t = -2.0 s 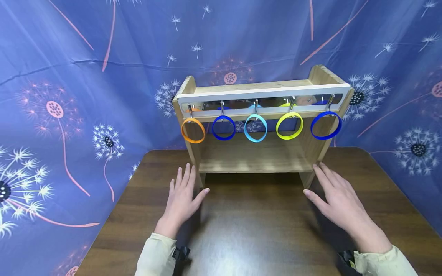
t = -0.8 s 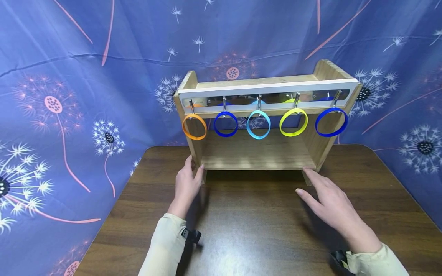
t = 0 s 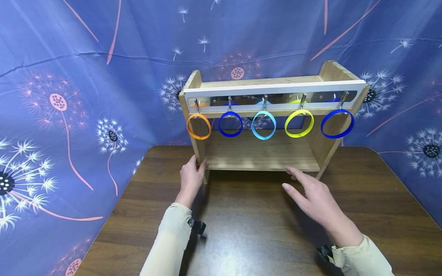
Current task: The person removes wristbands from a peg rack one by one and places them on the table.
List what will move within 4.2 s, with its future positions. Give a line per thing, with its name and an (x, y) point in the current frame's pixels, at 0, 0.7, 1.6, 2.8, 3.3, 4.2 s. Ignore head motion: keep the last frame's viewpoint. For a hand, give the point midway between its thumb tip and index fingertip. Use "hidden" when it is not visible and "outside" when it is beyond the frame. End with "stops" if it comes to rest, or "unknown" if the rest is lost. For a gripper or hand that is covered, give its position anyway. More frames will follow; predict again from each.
right hand: (291, 178) (277, 175) (260, 169) (246, 161) (238, 156) (224, 147)

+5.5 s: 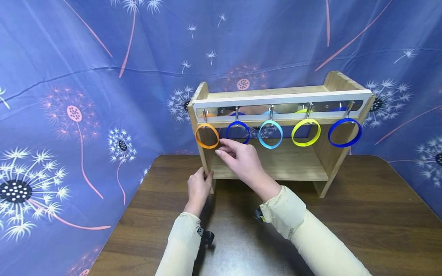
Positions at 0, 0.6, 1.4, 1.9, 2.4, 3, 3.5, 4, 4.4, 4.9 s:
orange wristband: (207, 136) (207, 136) (207, 136) (208, 135) (205, 141) (216, 159) (228, 171) (234, 182) (233, 193) (229, 201)
right hand: (221, 146) (219, 145) (219, 144) (221, 142) (221, 144) (231, 161) (244, 173) (249, 184) (247, 194) (242, 203)

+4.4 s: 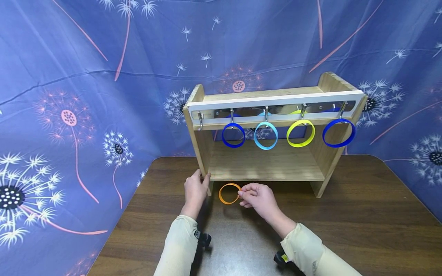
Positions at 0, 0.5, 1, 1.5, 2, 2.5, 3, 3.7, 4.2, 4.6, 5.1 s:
orange wristband: (230, 194) (226, 203) (225, 210) stops
right hand: (243, 196) (239, 204) (237, 210) (238, 213) (240, 213) (243, 204) (248, 190) (252, 173) (251, 161) (249, 155) (249, 147)

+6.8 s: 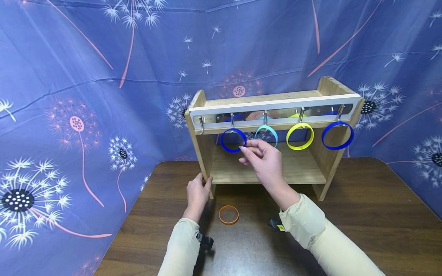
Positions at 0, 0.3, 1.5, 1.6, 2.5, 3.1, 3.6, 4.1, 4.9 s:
dark blue wristband: (233, 140) (233, 142) (243, 178) (244, 182) (248, 207) (249, 216) stops
right hand: (247, 147) (248, 148) (257, 182) (259, 185) (262, 210) (262, 217) (264, 218) (266, 211) (270, 189)

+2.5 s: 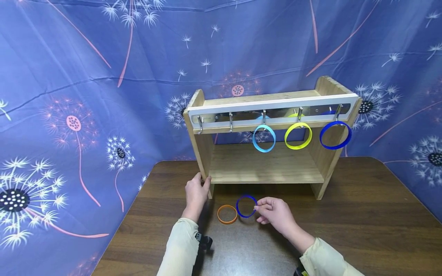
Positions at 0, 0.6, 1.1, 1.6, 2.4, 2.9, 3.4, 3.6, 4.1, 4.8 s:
dark blue wristband: (247, 206) (248, 215) stops
right hand: (261, 209) (261, 217) (262, 217) (265, 210) (269, 189) (277, 171) (278, 160) (277, 157) (275, 151) (276, 150)

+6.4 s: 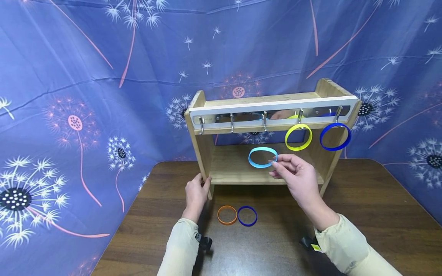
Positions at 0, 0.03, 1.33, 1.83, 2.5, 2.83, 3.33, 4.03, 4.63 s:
light blue wristband: (263, 157) (263, 158) (271, 196) (270, 209) (268, 216) stops
right hand: (280, 163) (280, 164) (286, 202) (285, 214) (282, 220) (283, 222) (284, 222) (294, 204) (301, 189)

